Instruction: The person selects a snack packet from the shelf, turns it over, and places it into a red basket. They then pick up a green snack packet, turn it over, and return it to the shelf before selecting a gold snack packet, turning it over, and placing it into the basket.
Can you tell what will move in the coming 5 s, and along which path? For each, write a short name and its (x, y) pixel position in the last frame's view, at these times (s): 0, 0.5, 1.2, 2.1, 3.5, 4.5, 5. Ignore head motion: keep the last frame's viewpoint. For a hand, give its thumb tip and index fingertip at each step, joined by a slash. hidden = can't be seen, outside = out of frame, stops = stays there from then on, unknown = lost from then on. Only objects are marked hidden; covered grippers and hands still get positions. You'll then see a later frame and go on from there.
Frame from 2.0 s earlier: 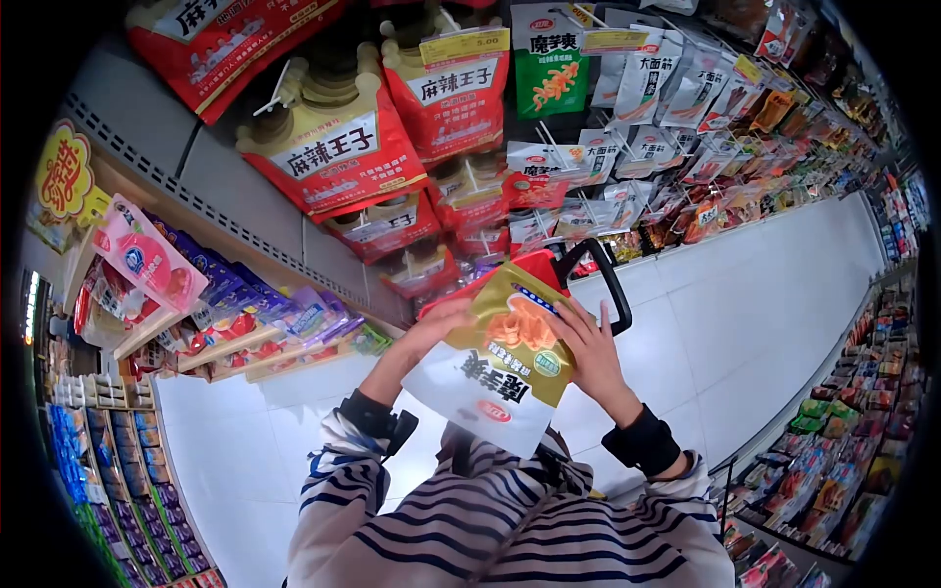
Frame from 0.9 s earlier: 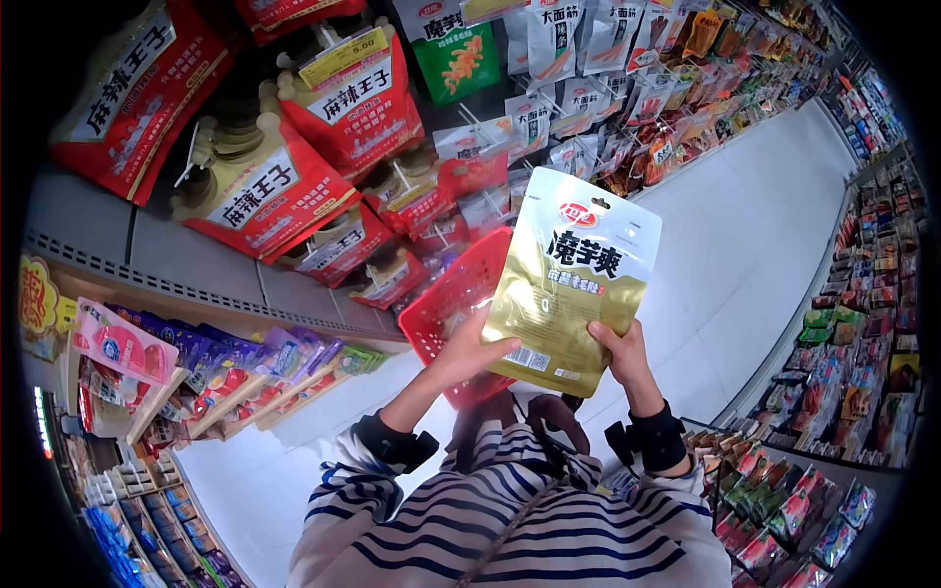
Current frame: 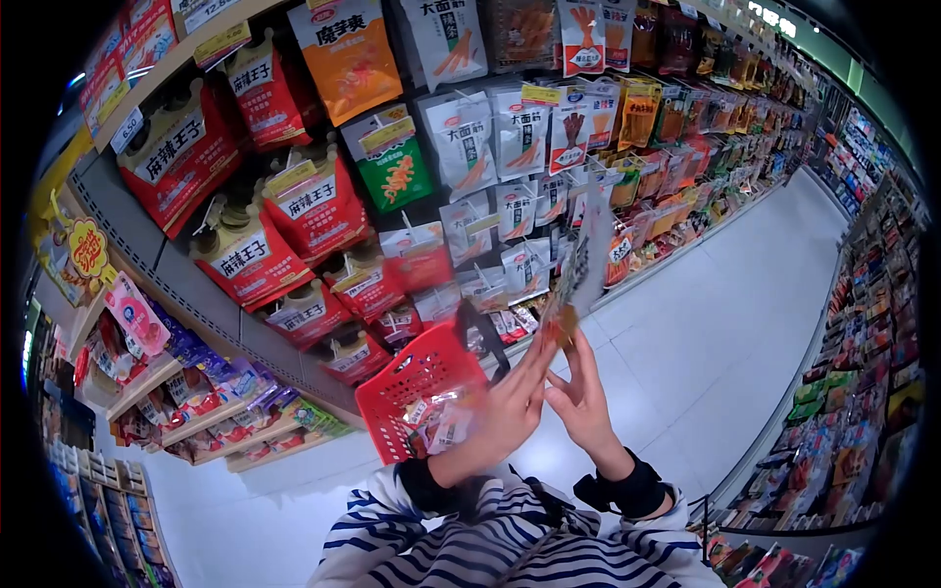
gold and white snack packet: (578, 265) (686, 294) (683, 226) (689, 194) (582, 222) (555, 229) (560, 233)
red shopping basket: (423, 400) (423, 400) (423, 400) (423, 400) (430, 402) (412, 431) (409, 441)
left hand: (545, 383)/(550, 345) (648, 404)/(672, 374) (649, 242)/(647, 230) (682, 224)/(666, 214) (488, 324)/(471, 322) (448, 379)/(437, 376) (416, 419)/(403, 417)
right hand: (548, 388)/(573, 327) (684, 349)/(678, 335) (704, 246)/(698, 245) (712, 210)/(704, 207) (610, 231)/(603, 227) (582, 237)/(576, 235) (588, 242)/(580, 239)

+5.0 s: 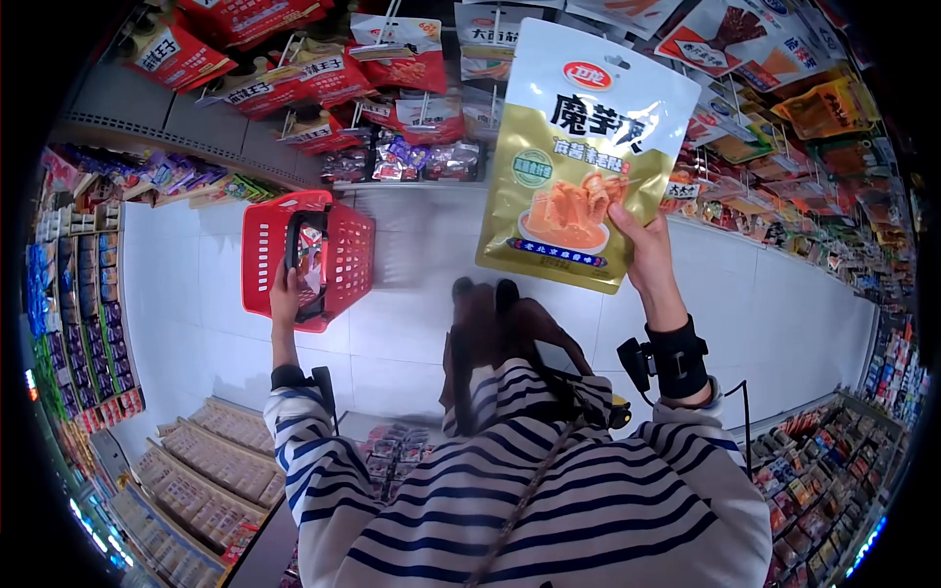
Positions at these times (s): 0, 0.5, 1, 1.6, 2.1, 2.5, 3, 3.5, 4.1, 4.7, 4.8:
gold and white snack packet: (584, 154) (508, 156) (403, 191) (389, 203) (367, 215) (365, 223) (373, 217) (381, 207) (379, 213) (423, 158) (449, 150)
red shopping basket: (309, 262) (280, 267) (225, 297) stops
left hand: (291, 270)/(284, 257) (299, 252)/(286, 224) (329, 227)/(341, 194) (302, 268)/(314, 223) (293, 254)/(310, 218) (286, 264)/(301, 225) (298, 242)/(319, 210) (294, 248)/(313, 210) (294, 251)/(313, 212) (378, 283)/(367, 232) (410, 321)/(412, 275)
right hand: (614, 208)/(610, 186) (548, 202)/(543, 182) (455, 230)/(455, 202) (435, 278)/(442, 246) (457, 269)/(445, 251) (460, 254)/(444, 238) (454, 275)/(437, 251) (465, 275)/(451, 245) (464, 277)/(450, 250) (368, 275)/(411, 192) (418, 248)/(441, 187)

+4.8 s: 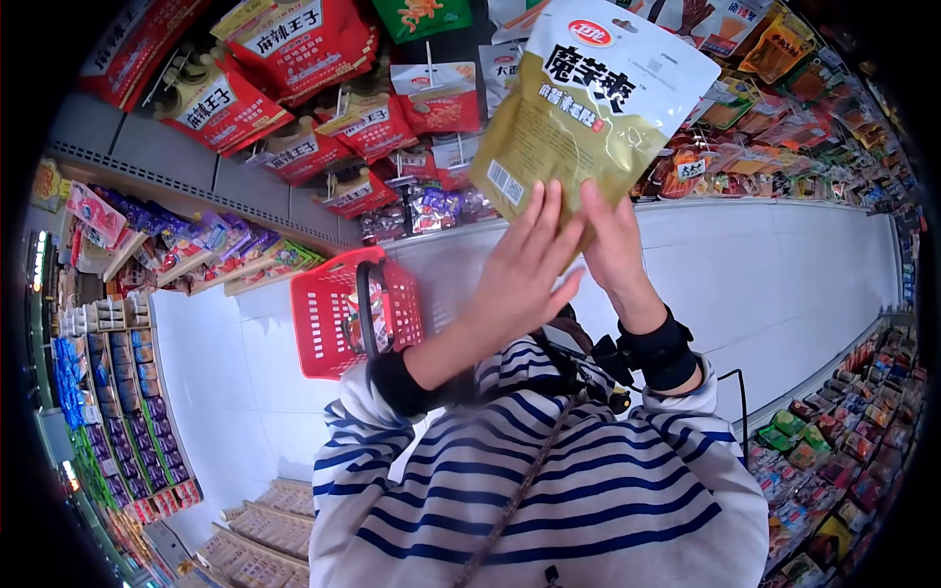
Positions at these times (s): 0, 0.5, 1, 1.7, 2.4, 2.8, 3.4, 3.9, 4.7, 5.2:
gold and white snack packet: (588, 121) (571, 157) (560, 164) (553, 178) (542, 176) (539, 178) (543, 173) stops
left hand: (571, 263)/(582, 208) (473, 246)/(465, 191) (466, 265)/(461, 213) (470, 281)/(474, 232) (465, 256)/(466, 215) stops
right hand: (585, 186)/(575, 154) (637, 209)/(613, 182) (650, 204)/(613, 180) (638, 196)/(603, 178) (628, 185)/(592, 176) unknown

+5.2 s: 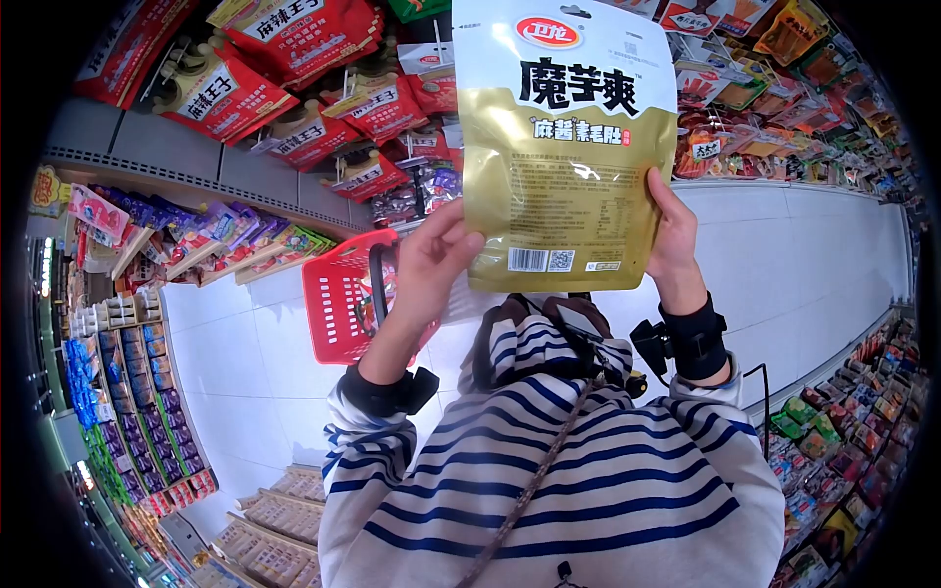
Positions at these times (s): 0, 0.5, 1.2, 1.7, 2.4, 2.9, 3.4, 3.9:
gold and white snack packet: (565, 147) (578, 121) (515, 146) (518, 151) (521, 152) (529, 165) (551, 211) (548, 205)
left hand: (478, 238)/(482, 197) (574, 242)/(540, 160) (457, 181)/(475, 185) (460, 194)/(476, 190) unknown
right hand: (657, 172)/(617, 156) (610, 178)/(567, 161) (606, 171)/(606, 145) (596, 194)/(586, 182) (596, 197)/(587, 186) (609, 152)/(601, 137) (568, 164)/(570, 161) (558, 177)/(559, 177)

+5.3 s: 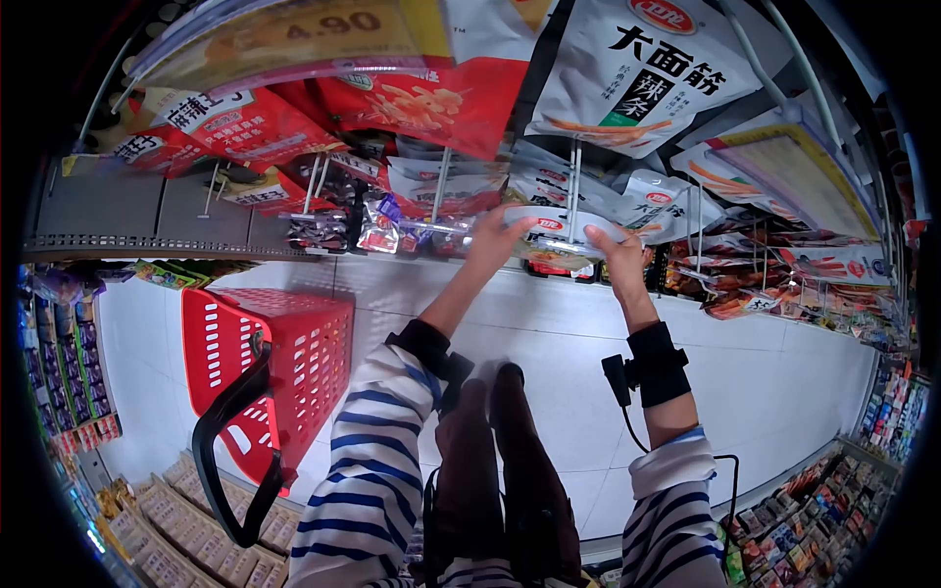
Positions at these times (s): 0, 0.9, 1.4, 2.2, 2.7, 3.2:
gold and white snack packet: (559, 238) (564, 211) stops
red shopping basket: (269, 375) (269, 375) (269, 375) (251, 375) (273, 374) (315, 368)
left hand: (527, 219)/(522, 212) (492, 264)/(477, 248) (380, 487)/(360, 458) (174, 544)/(161, 529) (190, 527)/(181, 512) (225, 505)/(220, 492)
right hand: (590, 229)/(589, 223) (624, 288)/(625, 277) (552, 436)/(541, 413) (195, 502)/(202, 494) (229, 500)/(234, 493) (325, 503)/(322, 493)

